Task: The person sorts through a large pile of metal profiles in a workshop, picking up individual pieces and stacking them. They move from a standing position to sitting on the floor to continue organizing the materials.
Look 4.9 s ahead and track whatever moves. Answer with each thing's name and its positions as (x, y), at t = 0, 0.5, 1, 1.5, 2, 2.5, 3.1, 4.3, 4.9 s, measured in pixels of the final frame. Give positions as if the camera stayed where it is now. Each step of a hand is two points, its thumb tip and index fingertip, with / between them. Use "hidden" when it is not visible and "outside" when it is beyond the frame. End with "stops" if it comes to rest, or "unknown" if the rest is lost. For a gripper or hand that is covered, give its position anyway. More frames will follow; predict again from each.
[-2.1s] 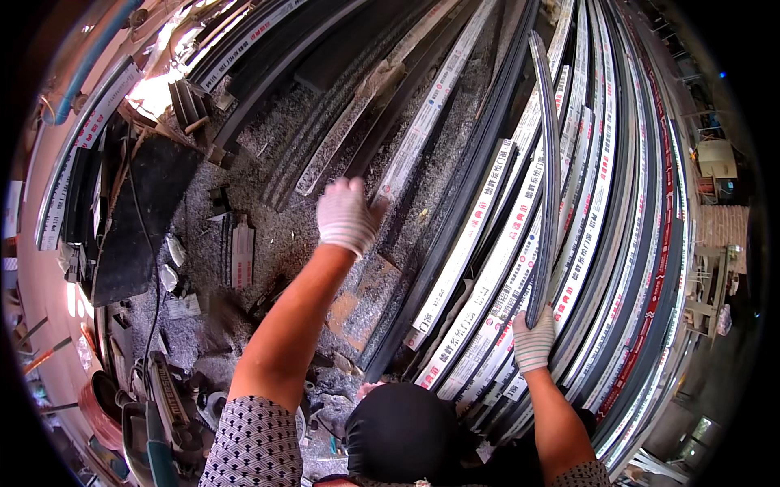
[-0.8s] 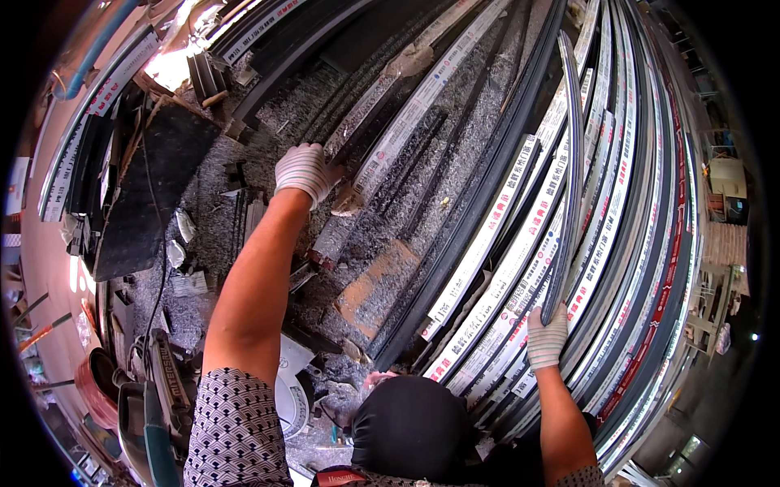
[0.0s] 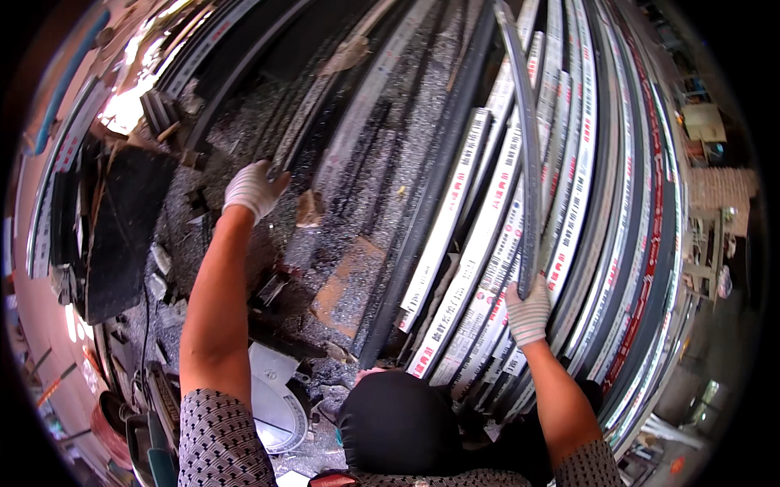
short dark grey metal profile: (530, 144) (534, 164) (538, 172) (534, 170) (554, 184) (591, 215) (617, 281) (605, 341) (604, 358)
dark profile with torn dusty film: (317, 95) (318, 130) (318, 130) (318, 130) (318, 130) (318, 130) (318, 130) hidden hidden
bunch of dark and white-labelled profiles: (444, 201) (444, 201) (436, 204) (394, 192) (406, 191) stops
long black profile with white printed film: (490, 213) (490, 213) (490, 213) (490, 213) (490, 213) (487, 223) (543, 221) (546, 333) (542, 337)
left hand: (288, 176)/(268, 164) (404, 252)/(384, 230) (395, 270)/(386, 264) (341, 245)/(332, 238) (425, 324)/(401, 315) (427, 339)/(394, 315) (445, 361)/(424, 328) (433, 384)/(439, 348) (422, 372)/(429, 345)
right hand: (513, 284)/(525, 275) (514, 284)/(524, 280) (511, 281)/(523, 279) (508, 274)/(515, 270) (515, 302)/(521, 303) (531, 327)/(534, 326) (550, 375)/(551, 375) (545, 411)/(547, 408) (551, 414)/(551, 411)

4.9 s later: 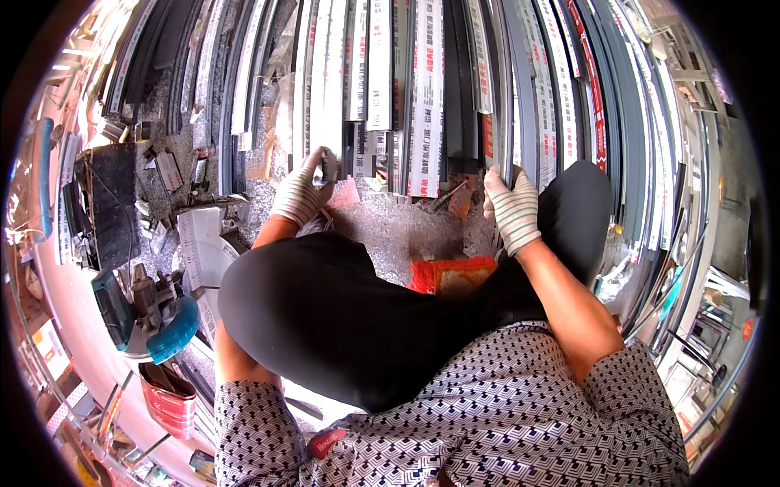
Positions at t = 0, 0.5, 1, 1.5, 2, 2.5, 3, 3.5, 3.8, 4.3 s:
short dark grey metal profile: (503, 73) (686, 183) (674, 282) (656, 244) (635, 187) (624, 166) (632, 177) (616, 228) (572, 297) (526, 397)
long black profile with white printed film: (321, 55) hidden hidden hidden (315, 34) stops
right hand: (487, 170)/(492, 172) (621, 207)/(614, 209) (591, 313)/(603, 311) (565, 295)/(568, 298) (566, 280)/(574, 278) (566, 266)/(578, 261) (570, 276)/(578, 274) (548, 321)/(557, 318) (522, 385)/(531, 380) (493, 472)/(503, 472)

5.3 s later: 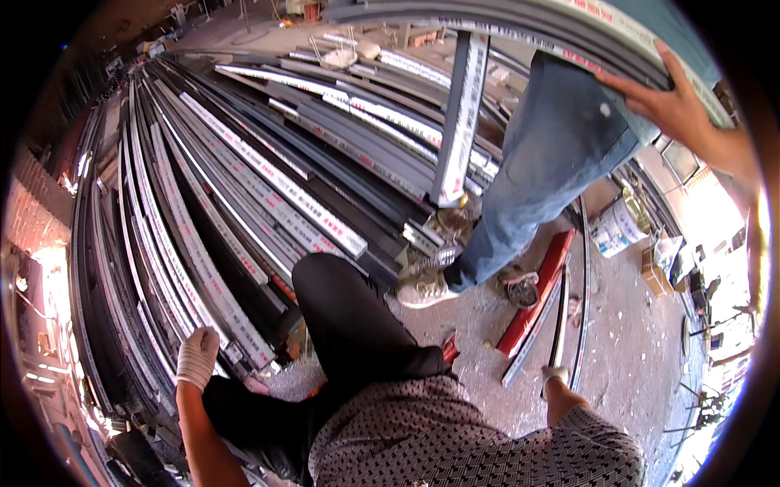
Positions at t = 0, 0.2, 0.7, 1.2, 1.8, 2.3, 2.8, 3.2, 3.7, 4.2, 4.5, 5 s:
cigarette: hidden hidden hidden hidden (226, 336) hidden hidden hidden (27, 326) (73, 249) hidden hidden
left hand: (214, 335)/(214, 335) (231, 339)/(231, 340) (232, 354)/(231, 350) (229, 368)/(225, 360) (249, 354)/(247, 361) (219, 366)/(231, 366) outside outside outside outside outside outside
right hand: (543, 370)/(550, 373) (559, 372)/(570, 375) (451, 313)/(450, 313) (335, 276)/(340, 275) (216, 317)/(220, 320) unknown

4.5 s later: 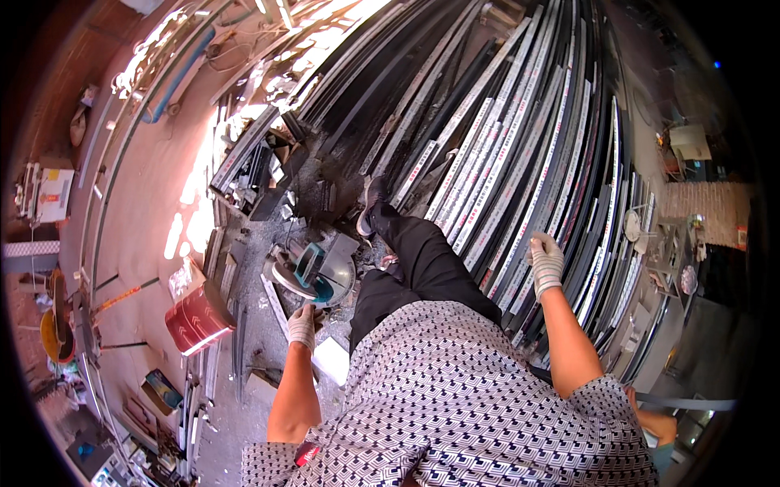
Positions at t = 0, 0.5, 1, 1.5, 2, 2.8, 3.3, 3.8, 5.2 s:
left hand: (309, 302)/(315, 305) (297, 282)/(302, 285) (301, 295)/(305, 298) (302, 318)/(306, 322) (291, 194)/(295, 201) (314, 146)/(315, 156) (340, 70)/(343, 78) (339, 30)/(340, 37) (358, 21)/(359, 28)
right hand: (535, 238)/(532, 234) (532, 245)/(530, 240) (527, 244)/(524, 238) (512, 216)/(508, 212) (516, 193)/(513, 192) (522, 160)/(520, 159) (521, 104)/(519, 104) (523, 62)/(521, 62) (530, 17)/(528, 17)

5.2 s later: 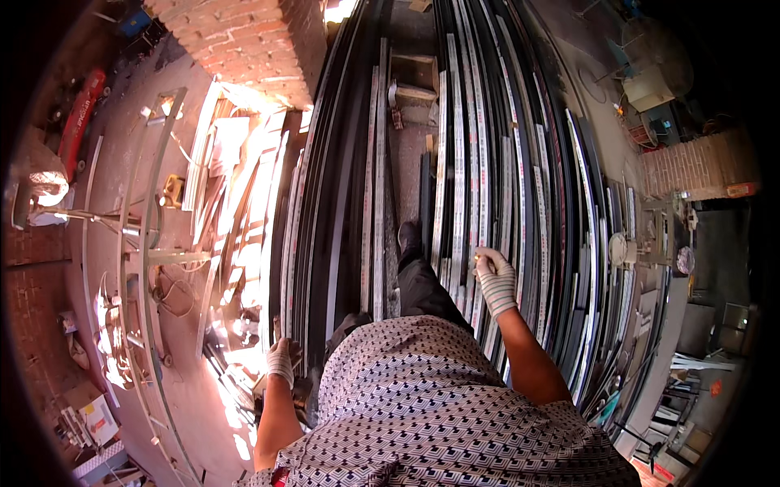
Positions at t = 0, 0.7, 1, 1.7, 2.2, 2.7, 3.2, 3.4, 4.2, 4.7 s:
cigarette: (478, 256) (502, 41) hidden hidden hidden outside (379, 4) hidden hidden hidden
left hand: (287, 338)/(291, 339) (328, 245)/(331, 249) (350, 234)/(353, 238) (332, 165)/(339, 169) (394, 179)/(400, 180) (424, 131)/(427, 134) (401, 138)/(407, 145) (399, 142)/(403, 147) (434, 171)/(437, 169) (449, 217)/(449, 213)
right hand: (479, 256)/(476, 249) (532, 60)/(509, 37) outside outside outside outside (390, 2)/(382, 4) outside (362, 14)/(360, 16) (353, 69)/(352, 73)

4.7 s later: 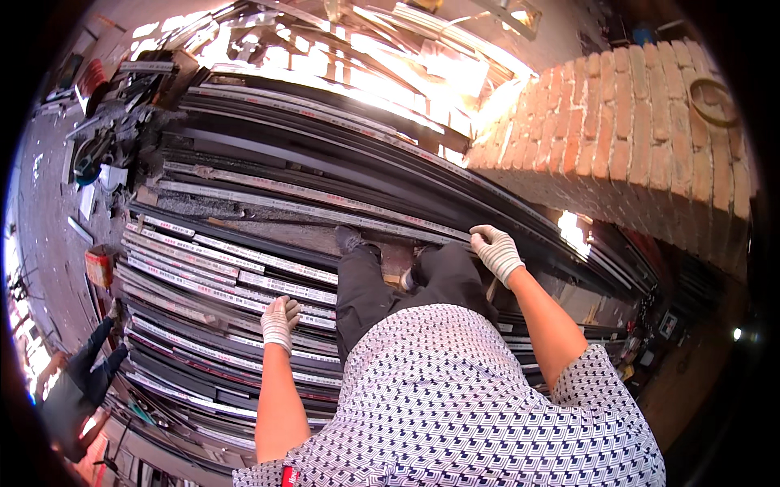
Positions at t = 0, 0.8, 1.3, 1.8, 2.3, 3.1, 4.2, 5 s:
long dark profile with white edge: hidden hidden hidden (332, 102) (331, 105) (327, 106) (335, 104) (317, 95)
left hand: (279, 297)/(287, 296) (276, 313)/(286, 312) (342, 227)/(349, 233) (351, 211)/(355, 215) (364, 194)/(367, 197) (363, 185)/(368, 189) stops
right hand: (473, 236)/(471, 233) (584, 178)/(590, 173) (565, 173)/(566, 161) (384, 130)/(389, 126) (366, 135)/(375, 125) (373, 129)/(381, 128) (374, 130)/(381, 124) (373, 112)/(386, 112)

